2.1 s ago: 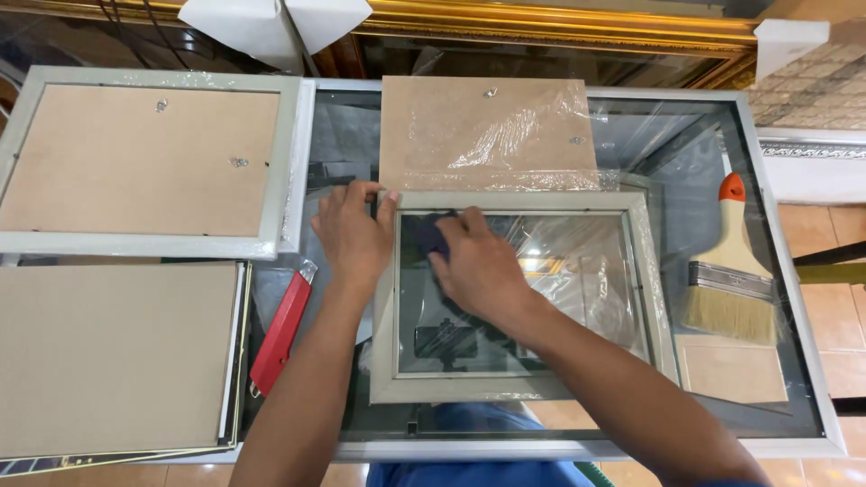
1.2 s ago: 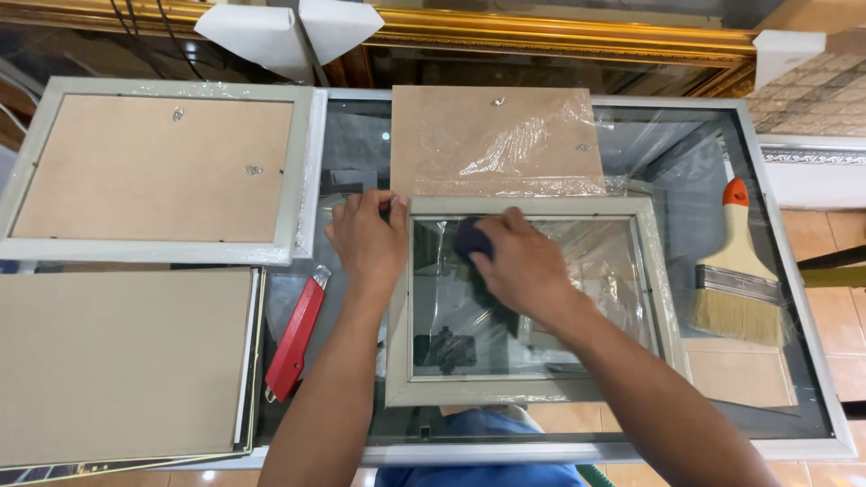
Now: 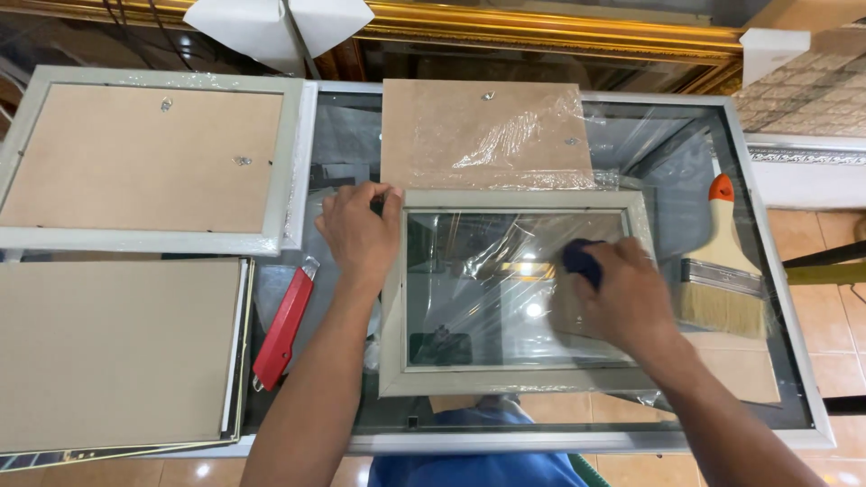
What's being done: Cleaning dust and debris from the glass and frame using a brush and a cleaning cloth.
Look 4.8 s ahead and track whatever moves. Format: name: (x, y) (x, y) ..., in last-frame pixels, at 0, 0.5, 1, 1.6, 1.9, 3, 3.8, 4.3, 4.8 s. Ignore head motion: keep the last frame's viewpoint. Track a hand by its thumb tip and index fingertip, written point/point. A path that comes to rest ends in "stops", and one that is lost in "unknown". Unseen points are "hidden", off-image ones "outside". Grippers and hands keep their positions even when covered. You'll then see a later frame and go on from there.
dark blue cleaning cloth: (582, 260) (485, 242) (444, 234) (504, 249) (450, 247) (616, 268) (578, 254) (481, 252) (439, 277)
right hand: (574, 282)/(584, 253) (484, 256)/(492, 229) (441, 254)/(448, 224) (504, 269)/(509, 236) (451, 273)/(453, 238) (607, 287)/(626, 260) (571, 275)/(583, 248) (483, 273)/(484, 240) (435, 311)/(438, 274)

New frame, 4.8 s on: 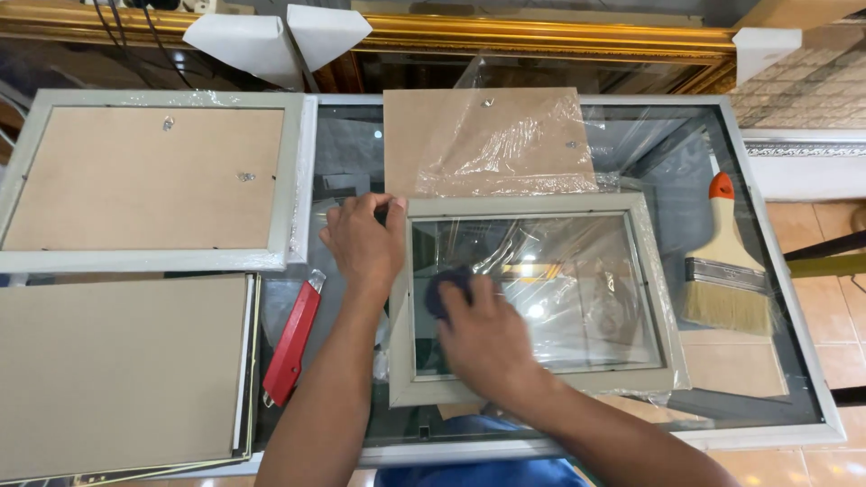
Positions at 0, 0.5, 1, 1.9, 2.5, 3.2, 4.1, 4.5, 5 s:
dark blue cleaning cloth: (448, 289) (612, 307) (428, 242) (618, 334) (495, 300) (529, 247) (573, 325) (436, 307) (568, 254)
right hand: (444, 324)/(447, 287) (610, 337)/(614, 304) (457, 268)/(457, 241) (625, 366)/(608, 331) (498, 328)/(497, 293) (528, 265)/(533, 237) (575, 353)/(578, 322) (432, 336)/(436, 305) (562, 273)/(577, 246)

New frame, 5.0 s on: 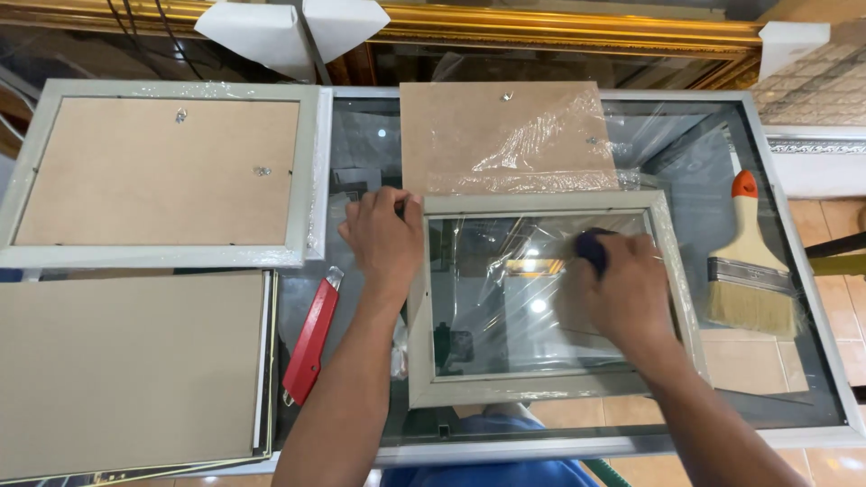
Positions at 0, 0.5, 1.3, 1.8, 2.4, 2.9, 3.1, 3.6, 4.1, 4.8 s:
dark blue cleaning cloth: (591, 250) (608, 230) (560, 232) (639, 315) (615, 260) (551, 322) (536, 252) (594, 233) (552, 256) (528, 260)
left hand: (417, 200)/(406, 203) (419, 199)/(409, 201) (419, 201)/(409, 201) (416, 201)/(411, 199) (419, 197)/(410, 199) (415, 201)/(408, 202) (421, 199)/(414, 198) (418, 196)/(408, 198) (564, 264)/(540, 225) (523, 250)/(515, 217)
right hand: (585, 269)/(600, 242) (606, 247)/(612, 226) (557, 248)/(566, 226) (637, 331)/(639, 302) (612, 278)/(623, 250) (556, 344)/(548, 311) (535, 273)/(535, 243) (593, 247)/(589, 222) (548, 273)/(554, 230) (555, 261)/(572, 219)

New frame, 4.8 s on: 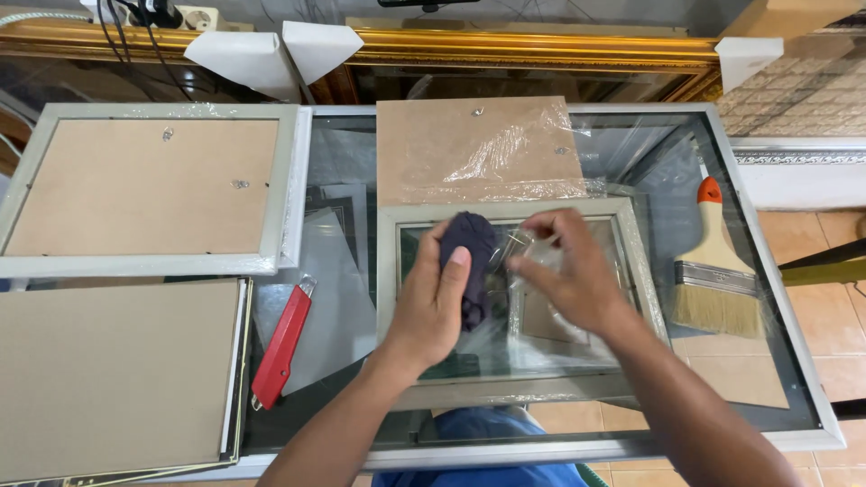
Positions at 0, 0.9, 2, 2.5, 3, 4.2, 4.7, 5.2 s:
dark blue cleaning cloth: (470, 261) (615, 234) (560, 275) (533, 274) (469, 295) (501, 284) (529, 290) (568, 258)
left hand: (460, 251)/(461, 222) (618, 251)/(591, 231) (573, 274)/(540, 268) (540, 274)/(516, 269) (477, 295)/(447, 287) (508, 283)/(478, 282) (540, 290)/(510, 284) (571, 259)/(550, 253)
right hand: (507, 265)/(525, 225) (618, 216)/(613, 191) (613, 214)/(608, 194) stops

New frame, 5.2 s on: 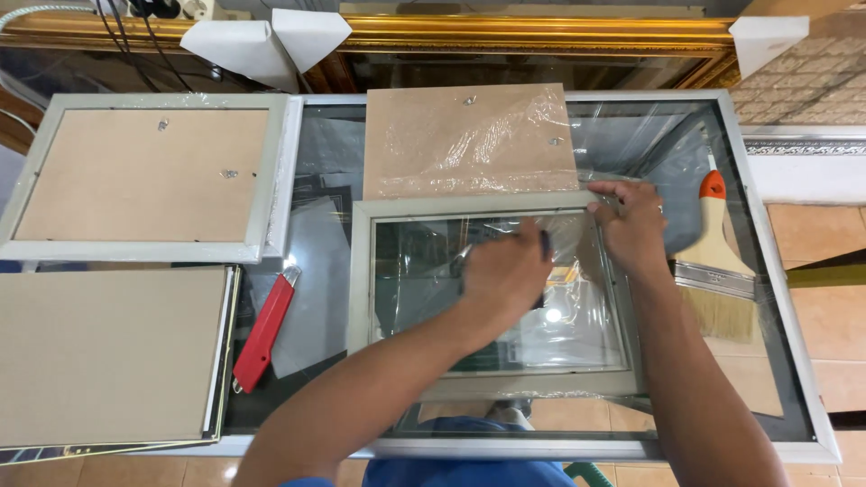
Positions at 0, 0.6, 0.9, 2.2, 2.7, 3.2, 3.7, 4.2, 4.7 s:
dark blue cleaning cloth: (543, 254) (416, 263) (537, 242) (597, 231) (601, 338) (594, 251) (534, 240) (490, 344) (470, 249)
left hand: (545, 255)/(525, 249) (422, 249)/(395, 246) (543, 235)/(521, 233) (585, 239)/(585, 216) (585, 343)/(592, 329) (591, 267)/(588, 244) (525, 256)/(525, 232) (474, 364)/(490, 334) (487, 257)/(444, 240)
right hand: (593, 205)/(591, 185) (597, 205)/(592, 183) (590, 205)/(586, 185) (599, 209)/(585, 184) (597, 207)/(589, 185) (590, 206)/(587, 186) (594, 208)/(587, 191) (594, 209)/(587, 193) (504, 285)/(514, 196)

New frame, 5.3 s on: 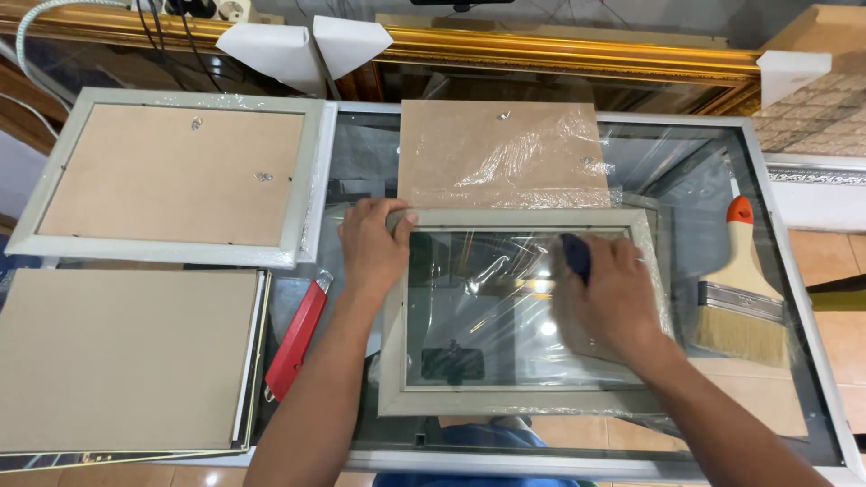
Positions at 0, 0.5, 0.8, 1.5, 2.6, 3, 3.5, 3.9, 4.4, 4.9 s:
dark blue cleaning cloth: (576, 257) (565, 253) (460, 269) (551, 363) (484, 285) (556, 263) (416, 237) (422, 355) (517, 250) (596, 349)
left hand: (410, 218)/(405, 210) (408, 214)/(403, 206) (400, 211)/(402, 205) (406, 216)/(395, 208) (410, 211)/(399, 210) (413, 211)/(403, 209) (393, 208)/(400, 211) (393, 211)/(398, 207) (412, 213)/(402, 210) (413, 217)/(401, 213)
right hand: (567, 279)/(584, 237) (565, 271)/(580, 251) (466, 294)/(468, 264) (577, 393)/(537, 366) (482, 297)/(494, 274) (555, 273)/(571, 255) (416, 248)/(413, 232) (428, 380)/(415, 355) (523, 257)/(527, 246) (593, 379)/(599, 341)

